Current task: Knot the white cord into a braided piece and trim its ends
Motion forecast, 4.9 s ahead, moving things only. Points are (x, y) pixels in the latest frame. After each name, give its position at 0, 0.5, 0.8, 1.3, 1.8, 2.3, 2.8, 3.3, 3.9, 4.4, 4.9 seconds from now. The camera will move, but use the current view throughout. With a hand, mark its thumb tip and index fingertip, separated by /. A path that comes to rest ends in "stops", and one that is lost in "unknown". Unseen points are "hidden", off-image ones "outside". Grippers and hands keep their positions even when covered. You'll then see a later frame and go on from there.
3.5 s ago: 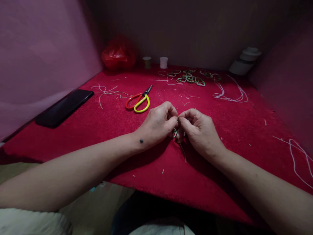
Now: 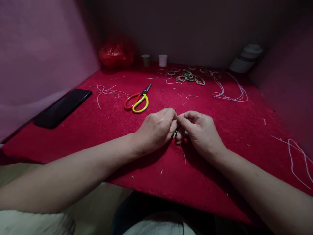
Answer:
small green and white braided cord piece: (176, 132) (176, 130) (177, 127) (177, 127) (177, 126) (178, 126) (177, 126) (178, 125) (179, 119) (176, 124) (176, 125)
left hand: (174, 121)/(174, 123) (174, 120)/(175, 123) (174, 120)/(176, 124) (175, 120)/(175, 126) (177, 116)/(177, 119) (179, 118)/(179, 121) (177, 119)/(180, 123) (181, 119)/(181, 118) (181, 119)/(179, 120) (180, 120)/(177, 120) (182, 119)/(180, 119)
right hand: (176, 118)/(178, 123) (176, 116)/(180, 120) (177, 116)/(180, 121) (178, 116)/(180, 121) (181, 112)/(181, 115) (180, 113)/(180, 115) (178, 114)/(181, 116) (182, 113)/(181, 115) (180, 112)/(181, 116) stops

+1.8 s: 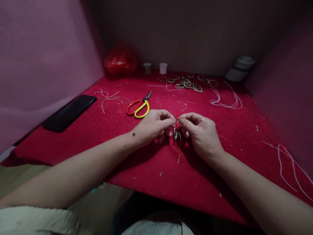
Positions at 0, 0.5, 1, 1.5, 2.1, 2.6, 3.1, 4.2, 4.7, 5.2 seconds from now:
small green and white braided cord piece: (176, 131) (176, 131) (175, 131) (177, 131) (177, 125) (175, 129) stops

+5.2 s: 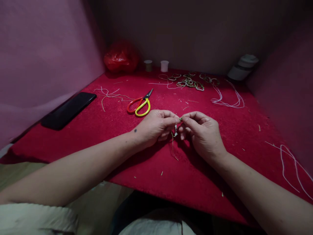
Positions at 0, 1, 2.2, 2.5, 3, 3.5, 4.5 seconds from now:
right hand: (181, 117)/(184, 120) (179, 119)/(180, 125) (177, 122)/(181, 121) (177, 122)/(180, 122) stops

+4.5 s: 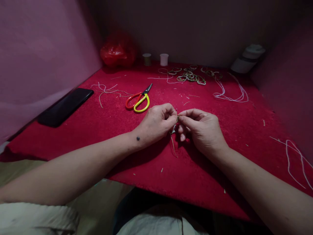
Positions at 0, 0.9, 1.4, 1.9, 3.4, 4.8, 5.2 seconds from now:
small green and white braided cord piece: (175, 127) (174, 128) (174, 130) (173, 131) (175, 134) (175, 130) (175, 129)

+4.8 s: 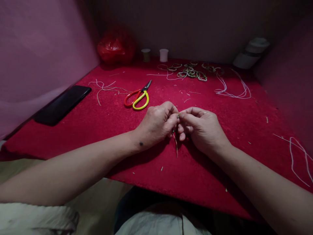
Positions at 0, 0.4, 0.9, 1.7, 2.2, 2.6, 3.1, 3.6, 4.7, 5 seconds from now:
small green and white braided cord piece: (175, 127) (175, 127) (175, 128) (175, 126) (175, 125) (175, 125) (178, 120) (179, 115) stops
left hand: (175, 116)/(177, 118) (175, 116)/(177, 118) (174, 116)/(178, 118) (175, 116)/(177, 119) (175, 115)/(178, 116) (174, 116)/(176, 119) (175, 118)/(177, 121) (180, 119)/(182, 123) (179, 116)/(178, 120) (179, 116)/(178, 120)

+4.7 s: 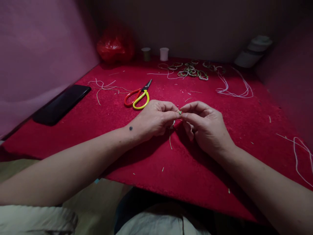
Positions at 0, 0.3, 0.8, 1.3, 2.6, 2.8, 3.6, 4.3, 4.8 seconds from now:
right hand: (181, 114)/(184, 112) (180, 114)/(182, 112) (180, 114)/(181, 114) (182, 116)/(178, 118) (181, 114)/(182, 119) (181, 114)/(182, 119) (180, 112)/(184, 117) (179, 113)/(182, 115) (180, 113)/(183, 114)

